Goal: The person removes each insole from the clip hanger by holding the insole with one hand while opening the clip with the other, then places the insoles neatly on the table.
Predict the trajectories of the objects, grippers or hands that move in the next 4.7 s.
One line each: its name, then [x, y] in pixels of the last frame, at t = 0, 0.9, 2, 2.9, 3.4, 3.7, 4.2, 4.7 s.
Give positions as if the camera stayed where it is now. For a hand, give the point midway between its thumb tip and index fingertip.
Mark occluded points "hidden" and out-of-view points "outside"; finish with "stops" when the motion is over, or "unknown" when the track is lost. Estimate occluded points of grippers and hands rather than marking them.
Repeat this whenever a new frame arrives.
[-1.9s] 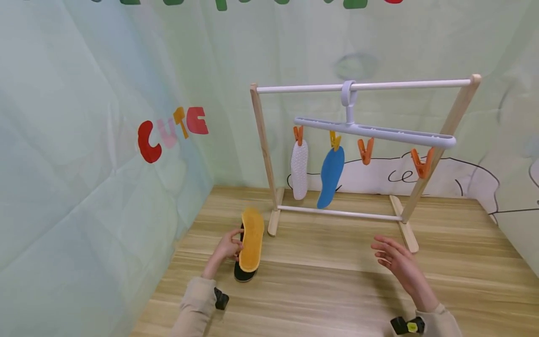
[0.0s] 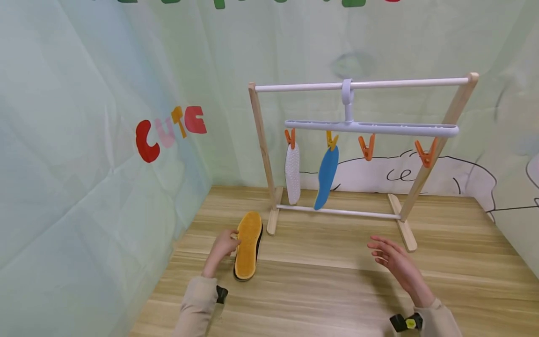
left hand: [231, 234] [272, 212] [300, 181] [309, 174] [312, 175] [312, 175] [315, 176] [313, 180]
right hand: [363, 238] [362, 204] [347, 160] [327, 143] [322, 130] [318, 132] stops

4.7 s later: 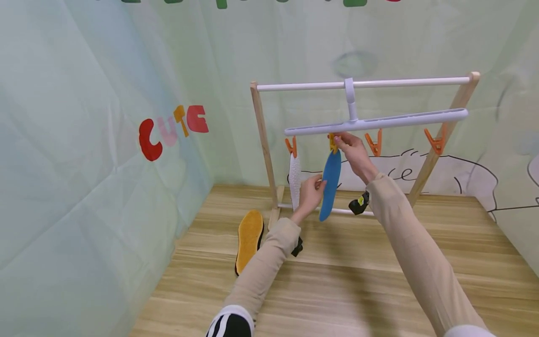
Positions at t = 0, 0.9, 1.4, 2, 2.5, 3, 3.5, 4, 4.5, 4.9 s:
blue insole: [331, 184] [329, 192] [320, 192] [312, 198] [302, 202] [293, 206] [287, 209] [274, 210] [266, 215] [259, 220]
left hand: [315, 179] [313, 186] [303, 190] [295, 193] [286, 194] [276, 199] [269, 199] [256, 201] [248, 202] [243, 204]
right hand: [321, 135] [321, 136] [322, 135] [323, 136] [321, 138] [324, 149] [332, 168] [341, 185] [345, 199] [345, 208]

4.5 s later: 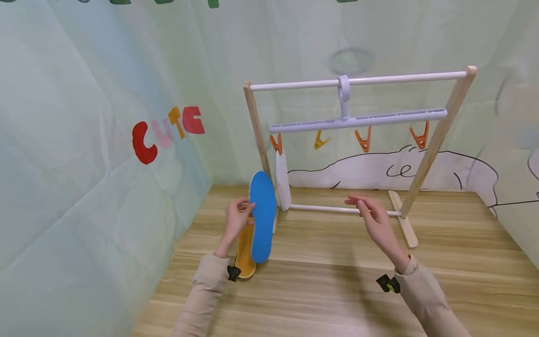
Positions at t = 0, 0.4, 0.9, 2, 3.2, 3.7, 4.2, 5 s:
blue insole: [263, 216] [256, 221] [254, 234] [250, 242] [245, 242] stops
white insole: [283, 180] [283, 180] [283, 180] [283, 180] [283, 180] [283, 180] [283, 180] [284, 197]
left hand: [245, 203] [240, 205] [238, 213] [229, 222] [244, 210] [258, 198] [266, 187] [277, 189]
right hand: [342, 198] [342, 207] [347, 212] [347, 220] [378, 164] [387, 153] [380, 152] [320, 170]

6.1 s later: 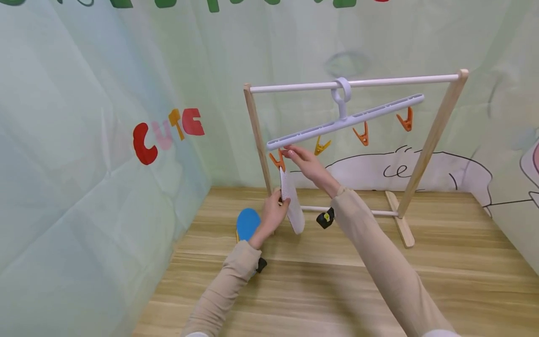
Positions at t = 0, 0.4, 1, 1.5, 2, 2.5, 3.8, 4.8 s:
white insole: [292, 200] [291, 202] [290, 203] [291, 203] [292, 206] [284, 207] [268, 203] [265, 208]
orange clip: [279, 161] [279, 163] [279, 163] [280, 163] [280, 163] [280, 162] [264, 149] [264, 149]
left hand: [279, 195] [279, 199] [279, 201] [278, 201] [278, 202] [271, 203] [254, 196] [250, 198]
right hand: [275, 150] [270, 151] [267, 154] [268, 153] [268, 154] [269, 153] [278, 161] [311, 198]

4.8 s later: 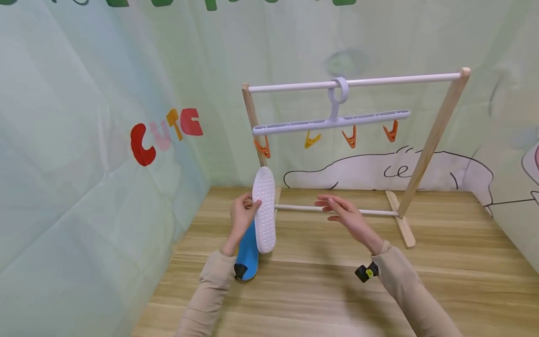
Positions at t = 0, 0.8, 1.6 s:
white insole: [264, 210] [251, 219] [249, 236]
left hand: [250, 199] [237, 204] [231, 220]
right hand: [311, 198] [323, 209] [333, 219]

